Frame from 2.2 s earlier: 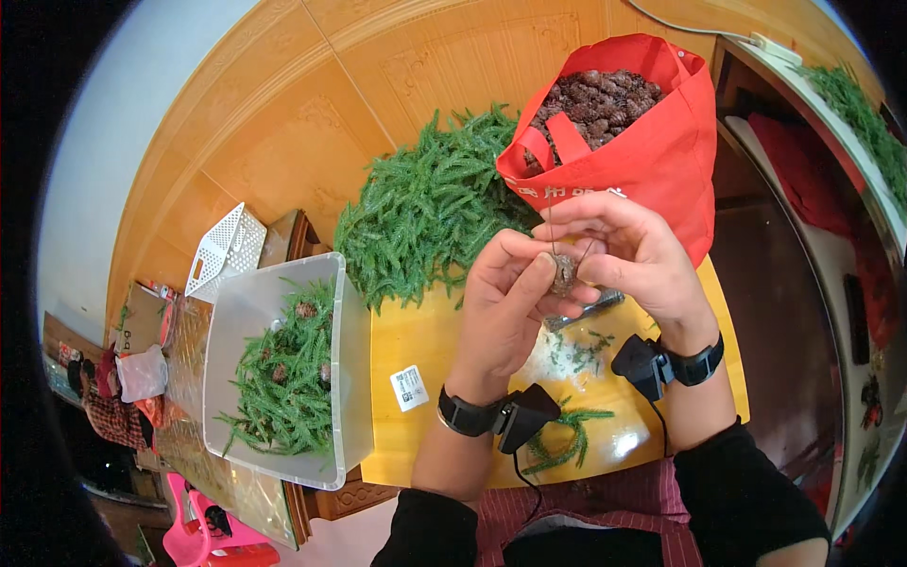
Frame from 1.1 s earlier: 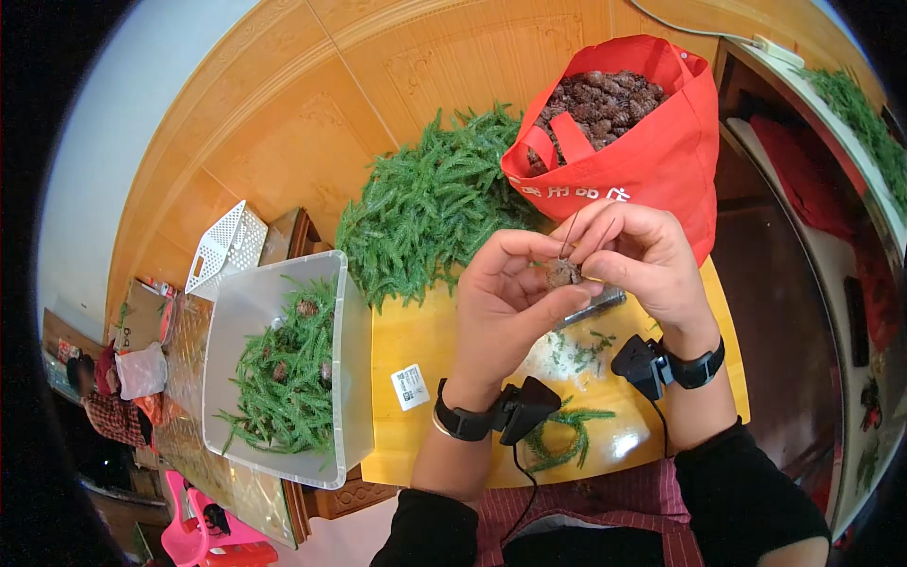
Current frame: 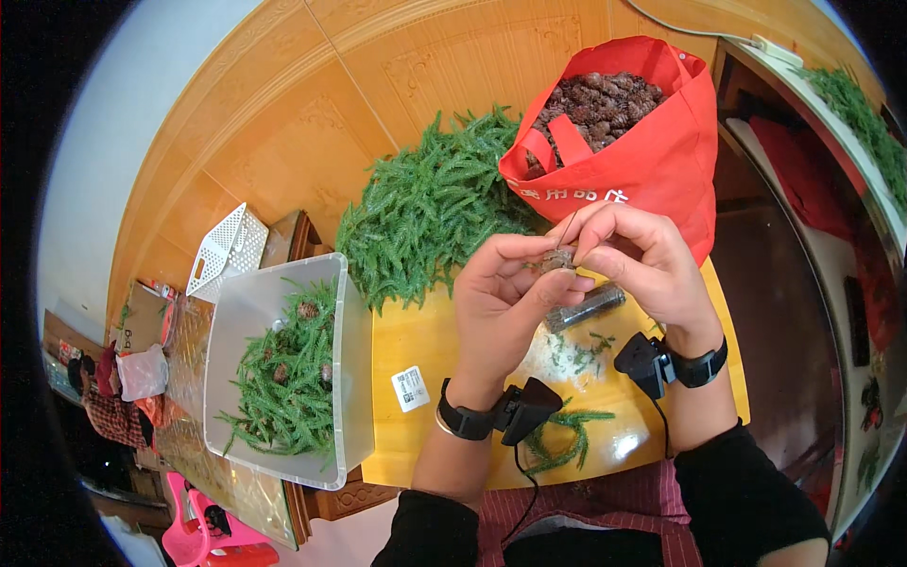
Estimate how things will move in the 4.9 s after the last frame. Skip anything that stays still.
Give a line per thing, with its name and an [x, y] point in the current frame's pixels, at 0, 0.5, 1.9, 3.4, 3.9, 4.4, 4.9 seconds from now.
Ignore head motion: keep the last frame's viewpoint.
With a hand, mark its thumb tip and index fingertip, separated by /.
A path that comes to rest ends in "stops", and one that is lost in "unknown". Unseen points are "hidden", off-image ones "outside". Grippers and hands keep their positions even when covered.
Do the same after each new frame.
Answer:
small brown pine cone with wire: [557, 261] [556, 259] [562, 278] [563, 471] [545, 454] [547, 462] [545, 473]
yellow and black needle-nose pliers: hidden hidden hidden hidden [676, 373] [675, 333] [684, 435]
left hand: [562, 274]/[551, 240] [559, 271]/[550, 240] [569, 298]/[558, 261] [575, 475]/[567, 466] [534, 463]/[542, 435] [526, 466]/[540, 440] [524, 476]/[544, 446]
right hand: [588, 255]/[590, 260] [587, 260]/[583, 248] [585, 280]/[595, 263] [610, 451]/[611, 455] [679, 393]/[685, 355] [686, 365]/[693, 331] [700, 471]/[698, 463]

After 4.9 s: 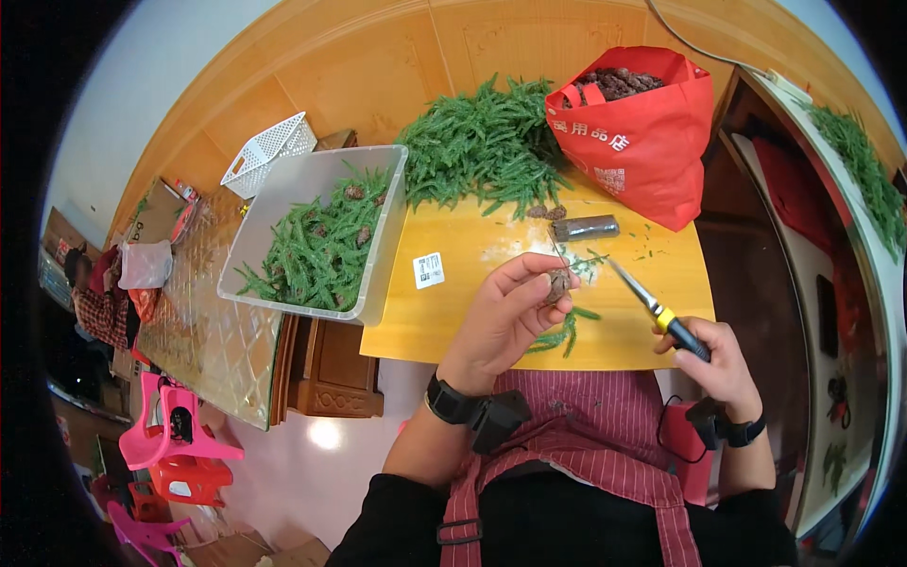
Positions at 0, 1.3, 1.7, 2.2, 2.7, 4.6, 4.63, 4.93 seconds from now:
small brown pine cone with wire: [556, 285] [555, 286] [562, 287] [558, 275] [561, 281] [652, 302] [653, 303] [661, 309]
yellow and black needle-nose pliers: [663, 318] [640, 315] [644, 316] [647, 311] [649, 313] [701, 306] stops
green artificial pine sprig ring: [561, 330] [561, 330] [561, 330] [561, 330] [561, 330] [575, 308] [581, 297] [594, 276]
left hand: [541, 279]/[557, 264] [553, 294]/[559, 270] [543, 277]/[561, 264] [561, 278]/[561, 256] [572, 281]/[564, 256] [571, 321]/[565, 304] [577, 315]/[573, 300] [574, 284]/[576, 256]
right hand: [678, 352]/[676, 353] [651, 357]/[673, 350] [652, 353]/[671, 348] [657, 351]/[658, 338] [657, 353]/[657, 340] [667, 288]/[648, 278] [669, 290]/[650, 280] [677, 290]/[657, 288]

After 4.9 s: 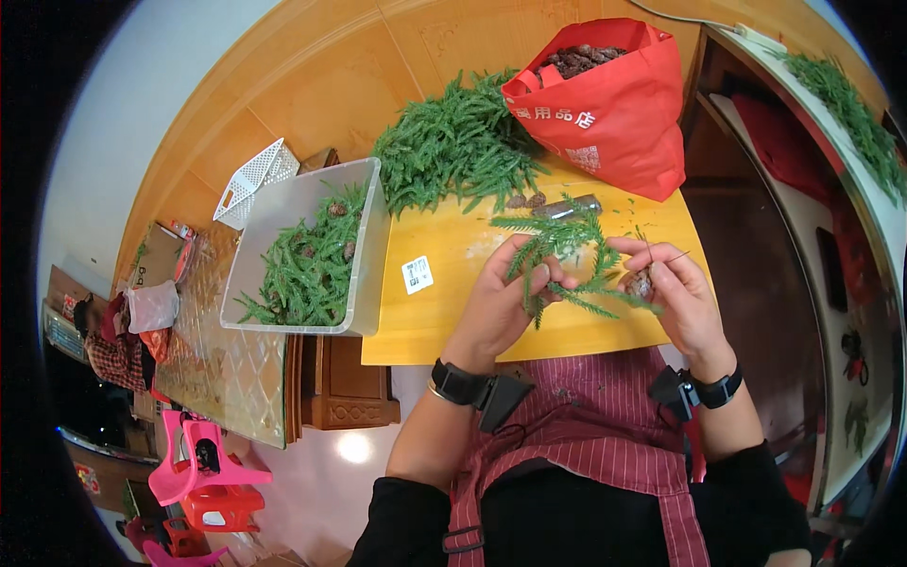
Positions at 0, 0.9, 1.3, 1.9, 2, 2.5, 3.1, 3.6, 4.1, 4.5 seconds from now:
small brown pine cone with wire: [641, 283] [602, 301] [661, 264] [609, 326] [609, 320] [610, 309] [603, 296] [600, 283] [597, 285] [597, 295]
green artificial pine sprig ring: [564, 259] [572, 281] [573, 275] [573, 282] [575, 281] [573, 279] [576, 280] [575, 278] [574, 282] [576, 288]
left hand: [545, 270]/[545, 242] [539, 266]/[540, 215] [559, 281]/[557, 261] [570, 279]/[568, 260] [571, 281]/[571, 258] [573, 276]/[569, 259] [575, 281]/[574, 263] [573, 280]/[577, 265] [571, 284]/[569, 269] [585, 307]/[569, 279]
right hand: [654, 262]/[633, 262] [623, 314]/[610, 314] [678, 265]/[665, 258] [622, 308]/[600, 304] [619, 305]/[599, 301] [616, 302]/[609, 284] [602, 312]/[610, 285] [600, 302]/[621, 265] [597, 309]/[629, 266] [595, 318]/[632, 274]

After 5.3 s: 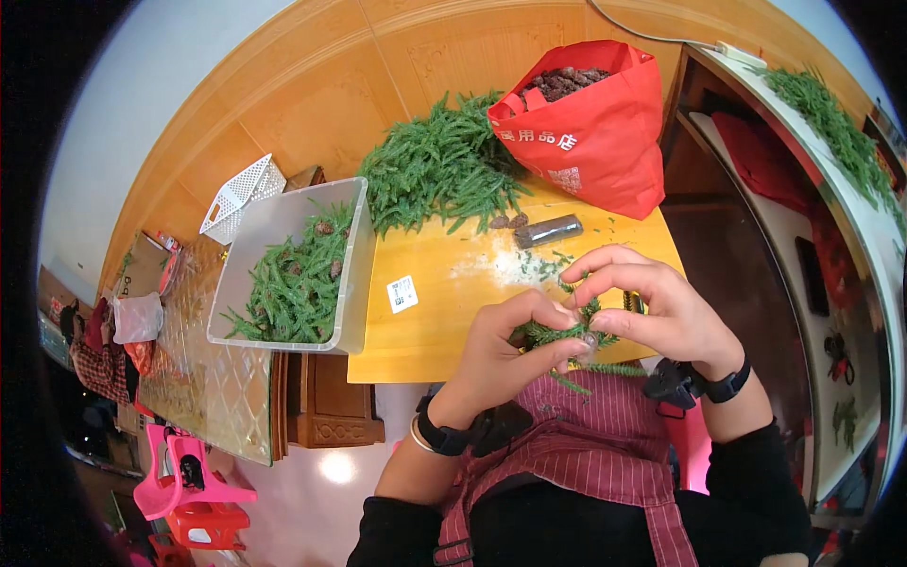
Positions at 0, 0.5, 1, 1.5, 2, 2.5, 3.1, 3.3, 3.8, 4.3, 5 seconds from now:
small brown pine cone with wire: [584, 346] [585, 356] [580, 338] [575, 319] [566, 345] [561, 369] [558, 386] [555, 391] [558, 387] [565, 348] [560, 360]
yellow and black needle-nose pliers: [633, 298] [633, 298] [633, 298] [639, 290] [668, 281] [668, 337] [656, 336] [659, 339] [654, 340] [655, 321] [646, 325]
green artificial pine sprig ring: [564, 337] [564, 345] [585, 289] [565, 308] [557, 330] [555, 353] [555, 370] [553, 375] [553, 370] [550, 334] [550, 347]
left hand: [571, 351]/[566, 328] [576, 357]/[573, 336] [583, 337]/[581, 324] [573, 323]/[558, 301] [560, 337]/[549, 311] [555, 357]/[545, 321] [556, 372]/[553, 337] [547, 377]/[548, 345] [554, 373]/[552, 339] [562, 337]/[550, 314] [552, 345]/[543, 313]
right hand: [597, 329]/[582, 306] [597, 345]/[598, 325] [595, 319]/[605, 311] [646, 316]/[659, 289] [687, 301]/[675, 293] [683, 375]/[691, 354] [672, 364]/[686, 344] [668, 362]/[691, 347] [667, 371]/[680, 349] [667, 348]/[689, 337] [662, 367]/[685, 349]

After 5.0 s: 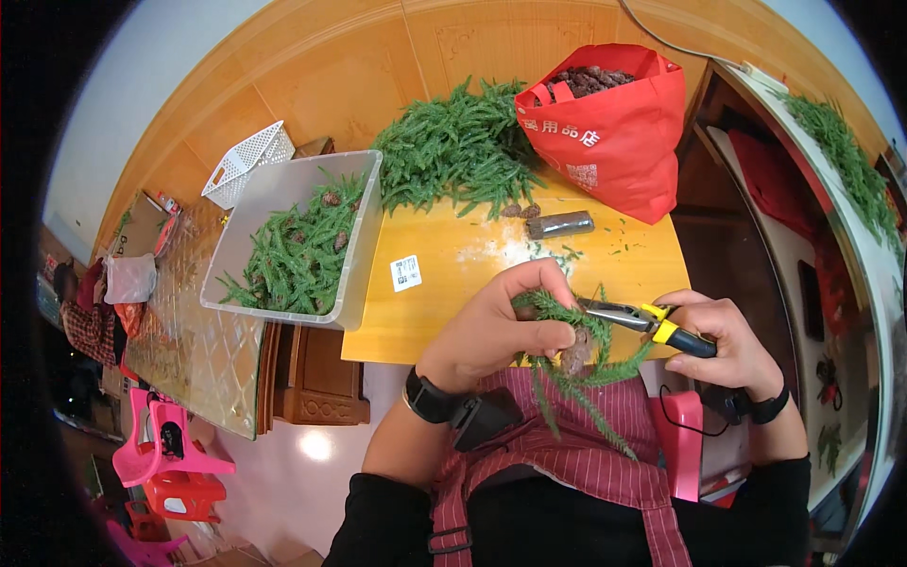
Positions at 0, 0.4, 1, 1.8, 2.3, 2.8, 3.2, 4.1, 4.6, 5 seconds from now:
small brown pine cone with wire: [575, 350] [578, 349] [578, 319] [552, 344] [550, 358] [555, 330] [543, 360] [540, 358] [545, 350] [548, 343]
yellow and black needle-nose pliers: [659, 325] [665, 323] [659, 316] [655, 317] [658, 322] [651, 312] [649, 323] [639, 330] stops
green artificial pine sprig ring: [567, 336] [570, 335] [562, 303] [555, 337] [552, 352] [544, 317] [549, 353] [550, 356] [563, 267] [550, 337]
left hand: [569, 334]/[563, 302] [576, 333]/[568, 303] [576, 308]/[572, 287] [559, 323]/[561, 307] [558, 337]/[561, 332] [560, 311]/[560, 294] [558, 329]/[560, 324] [559, 332]/[568, 320] [564, 297]/[564, 283] [569, 323]/[570, 317]
right hand: [670, 368]/[692, 352] [671, 352]/[691, 344] [670, 360]/[696, 351] [663, 358]/[681, 336] [663, 354]/[693, 337] [660, 357]/[691, 339] [655, 368]/[679, 341] [649, 370]/[671, 351] [647, 358]/[669, 346] [648, 367]/[667, 350]

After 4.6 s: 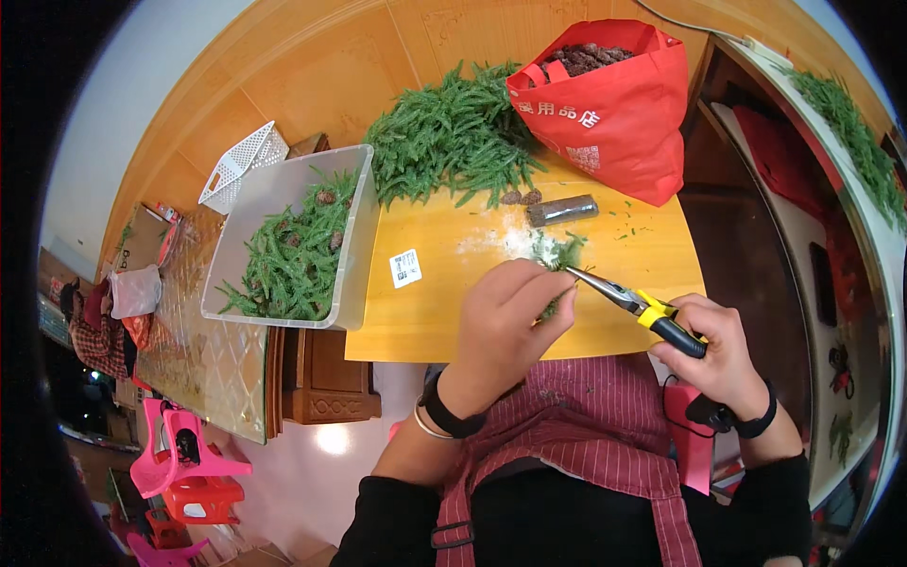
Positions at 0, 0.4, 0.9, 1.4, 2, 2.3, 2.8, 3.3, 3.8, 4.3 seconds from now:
small brown pine cone with wire: [546, 354] [550, 347] [540, 366] [539, 361] [537, 355] [541, 333] [537, 349] [541, 349] [550, 338] hidden
green artificial pine sprig ring: [563, 264] [551, 340] [552, 362] [550, 308] [548, 349] [543, 316] [547, 342] [549, 342] [546, 318] [545, 311]
left hand: [565, 295]/[564, 281] [571, 325]/[572, 318] [570, 339]/[569, 342] [566, 303]/[565, 294] [567, 328]/[564, 328] [566, 311]/[565, 312] [569, 329]/[565, 320] [567, 326]/[565, 319] [562, 321]/[570, 304] [563, 331]/[562, 301]

